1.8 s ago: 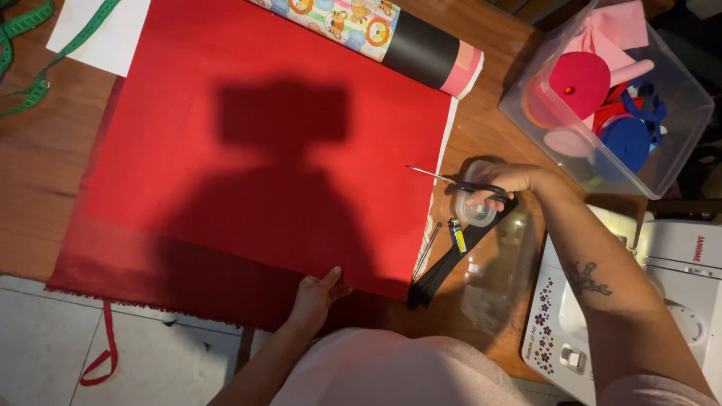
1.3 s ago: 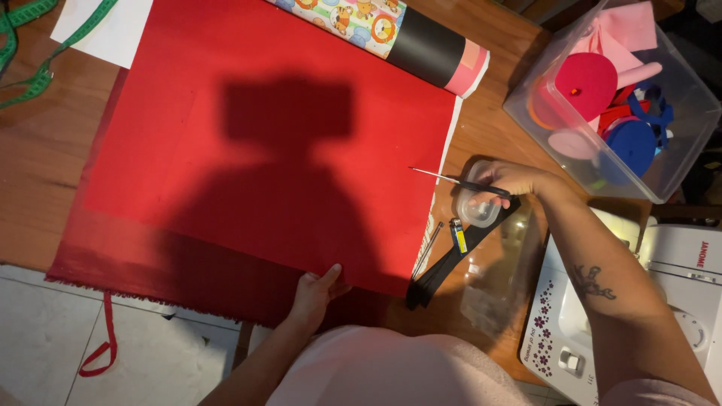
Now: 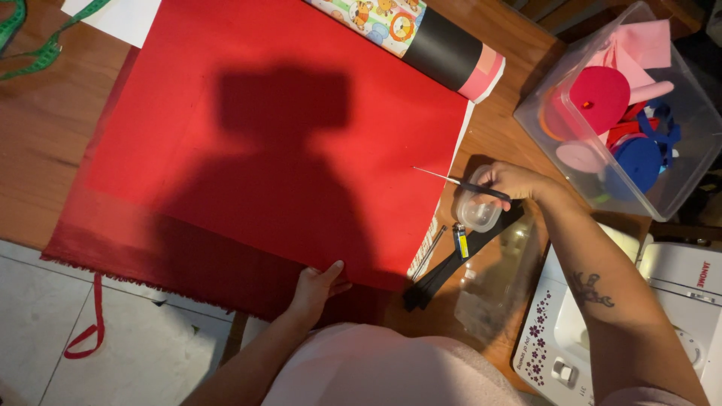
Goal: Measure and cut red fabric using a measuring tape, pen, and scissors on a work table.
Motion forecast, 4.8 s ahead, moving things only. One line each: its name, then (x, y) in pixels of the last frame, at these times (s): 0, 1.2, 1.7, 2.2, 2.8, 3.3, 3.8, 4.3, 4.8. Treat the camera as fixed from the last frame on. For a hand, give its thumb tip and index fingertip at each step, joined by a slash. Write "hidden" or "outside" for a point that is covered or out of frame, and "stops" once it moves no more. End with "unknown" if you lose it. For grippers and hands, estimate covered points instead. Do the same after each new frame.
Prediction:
black-handled scissors: (464, 185) (454, 184) (448, 182) (437, 177) (423, 172) (415, 169) (417, 169) (413, 171) (397, 164)
left hand: (343, 263)/(345, 265) (424, 240)/(424, 200) (424, 246)/(426, 206) (424, 246)/(428, 208) (424, 246)/(430, 209) (424, 247)/(430, 210) (428, 231)/(427, 192) (430, 221)/(418, 185) (428, 221)/(415, 184)
right hand: (470, 206)/(486, 204) (459, 204)/(473, 203) (450, 203)/(468, 202) (438, 201)/(457, 199) (426, 196)/(448, 193) (417, 192)/(438, 188) (419, 189)/(437, 187) (419, 192)/(432, 190) (405, 187)/(415, 185)

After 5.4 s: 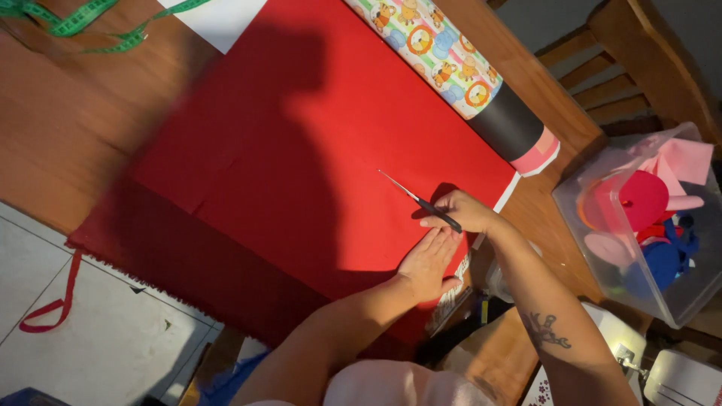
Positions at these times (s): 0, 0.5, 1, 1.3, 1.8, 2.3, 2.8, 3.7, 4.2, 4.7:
black-handled scissors: (423, 203) (410, 193) (392, 180) (384, 174) (375, 169) (369, 165) (358, 156) (330, 133) (332, 138) (444, 278)
left hand: (462, 281)/(457, 237) (460, 282)/(456, 236) (456, 278)/(450, 244) (456, 278)/(456, 234) (452, 276)/(457, 233) (456, 278)/(456, 233) (456, 279)/(457, 237) (458, 285)/(462, 237) (455, 275)/(470, 244) (267, 201)/(252, 175)
right hand: (423, 223)/(440, 225) (408, 214)/(427, 216) (387, 204)/(408, 206) (380, 195)/(394, 200) (371, 190)/(390, 197) (365, 185)/(381, 191) (355, 178)/(374, 183) (328, 156)/(352, 161) (330, 164)/(352, 167) (424, 288)/(428, 300)

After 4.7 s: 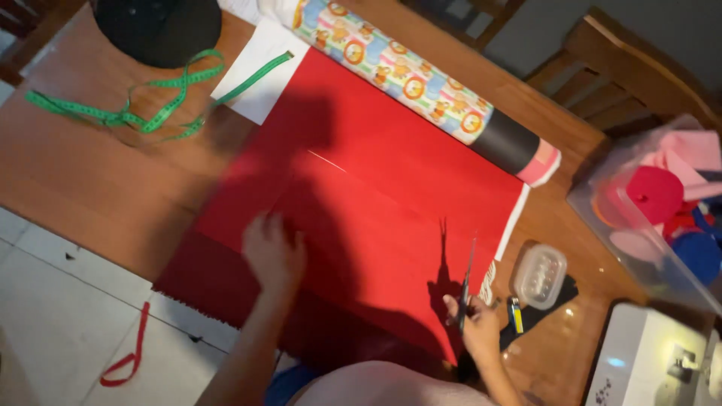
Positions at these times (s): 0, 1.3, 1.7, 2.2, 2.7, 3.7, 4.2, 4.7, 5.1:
black-handled scissors: (466, 288) (409, 271) (356, 266) (352, 296) (289, 366) (234, 343) stops
rectangular red fabric piece: (370, 253) (297, 207) (290, 202) (308, 223) (319, 203) (318, 211) stops
left hand: (301, 235)/(287, 215) (280, 111)/(281, 77) (231, 204)/(216, 184) (267, 207)/(260, 182) (232, 247)/(234, 239) (228, 274)/(225, 264) stops
right hand: (448, 298)/(455, 310) (387, 278)/(405, 281) (347, 289)/(359, 281) (333, 309)/(338, 314) (262, 357)/(271, 366) (206, 349)/(205, 373) stops

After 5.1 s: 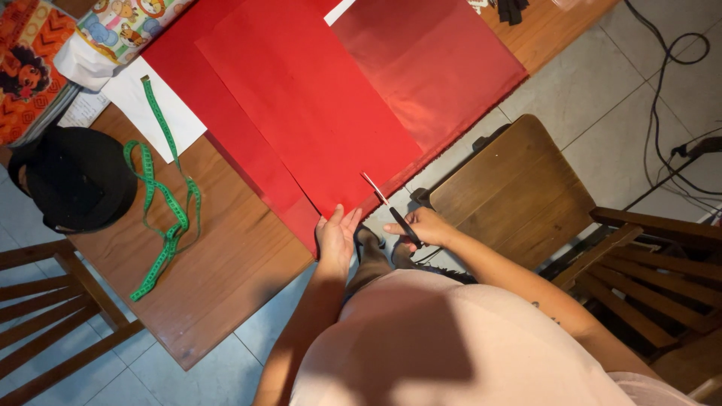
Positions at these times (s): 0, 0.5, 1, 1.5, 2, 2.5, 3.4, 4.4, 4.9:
black-handled scissors: (391, 210) (391, 210) (391, 211) (384, 204) (380, 201) (377, 202) (372, 196) stops
rectangular red fabric piece: (309, 105) (309, 106) (309, 105) (310, 107) (311, 108) (314, 112) (318, 121) (319, 130) (319, 131)
left hand: (340, 206)/(333, 209) (340, 206)/(333, 209) (340, 206)/(335, 207) (340, 209)/(336, 210) (341, 212)/(337, 213) (342, 213)/(339, 214) (347, 223)/(344, 224) (352, 229)/(348, 230) (374, 235)/(371, 215)
right hand: (385, 229)/(405, 238) (383, 230)/(405, 239) (385, 234)/(406, 242) (383, 229)/(395, 237) (381, 228)/(391, 234) (379, 225)/(388, 233) (376, 217)/(384, 228) (361, 212)/(381, 221) (369, 212)/(379, 221)

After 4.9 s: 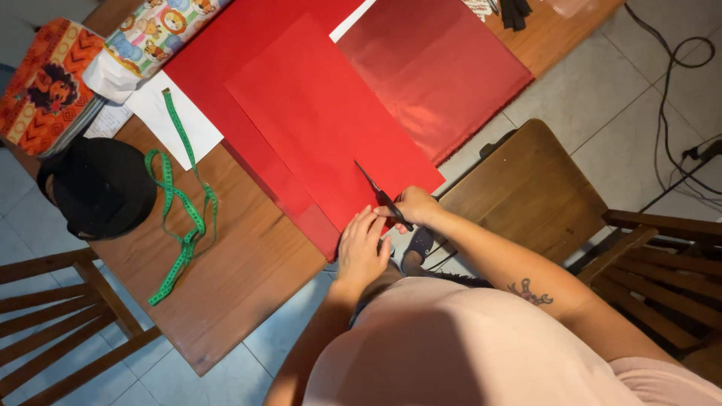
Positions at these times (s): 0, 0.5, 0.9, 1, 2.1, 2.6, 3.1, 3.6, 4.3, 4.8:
black-handled scissors: (382, 196) (379, 196) (376, 191) (375, 189) (366, 180) (359, 172) (354, 167) (350, 162) (342, 154) (337, 148)
left hand: (387, 237)/(384, 218) (404, 240)/(399, 213) (394, 239)/(398, 215) (393, 239)/(397, 217) (390, 240)/(395, 221) (392, 238)/(398, 213) (391, 239)/(399, 213) (392, 238)/(402, 206) (403, 215)/(384, 192) (401, 224)/(384, 192)
right hand: (382, 214)/(392, 222) (388, 207)/(392, 224) (384, 204)/(389, 222) (382, 204)/(387, 220) (370, 199)/(378, 211) (353, 192)/(372, 204) (346, 184)/(367, 198) (343, 178)/(362, 189) (332, 171)/(355, 184) (329, 164)/(352, 176)

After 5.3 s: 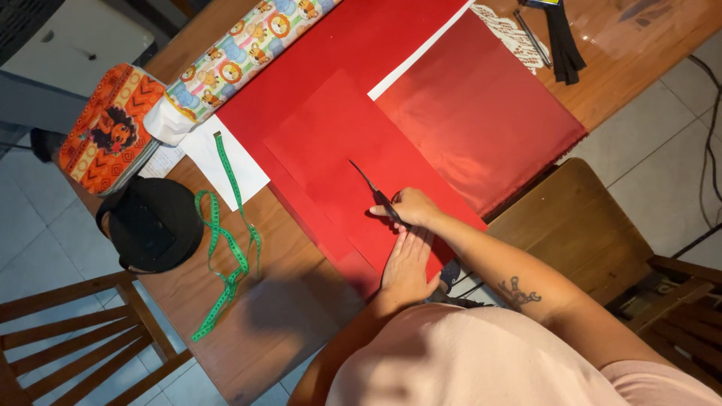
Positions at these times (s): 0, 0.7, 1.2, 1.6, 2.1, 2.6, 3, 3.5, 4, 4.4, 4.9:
black-handled scissors: (378, 195) (370, 188) (360, 178) (351, 169) (340, 157) (329, 145) (327, 144) (325, 144) (329, 147) (323, 142) (328, 149)
left hand: (441, 275)/(429, 236) (439, 276)/(428, 239) (437, 277)/(425, 245) (437, 278)/(424, 249) (435, 276)/(422, 250) (425, 283)/(426, 231) (429, 271)/(428, 230) (428, 275)/(428, 233) (433, 276)/(427, 228) (428, 271)/(429, 230) (430, 278)/(427, 229)
right hand: (374, 214)/(388, 225) (359, 202)/(380, 212) (356, 195)/(371, 204) (347, 185)/(362, 195) (334, 174)/(353, 183) (316, 160)/(341, 170) (315, 159)/(340, 172) (314, 159)/(342, 172) (318, 163)/(342, 175) (312, 158)/(337, 170) (317, 165)/(342, 179)

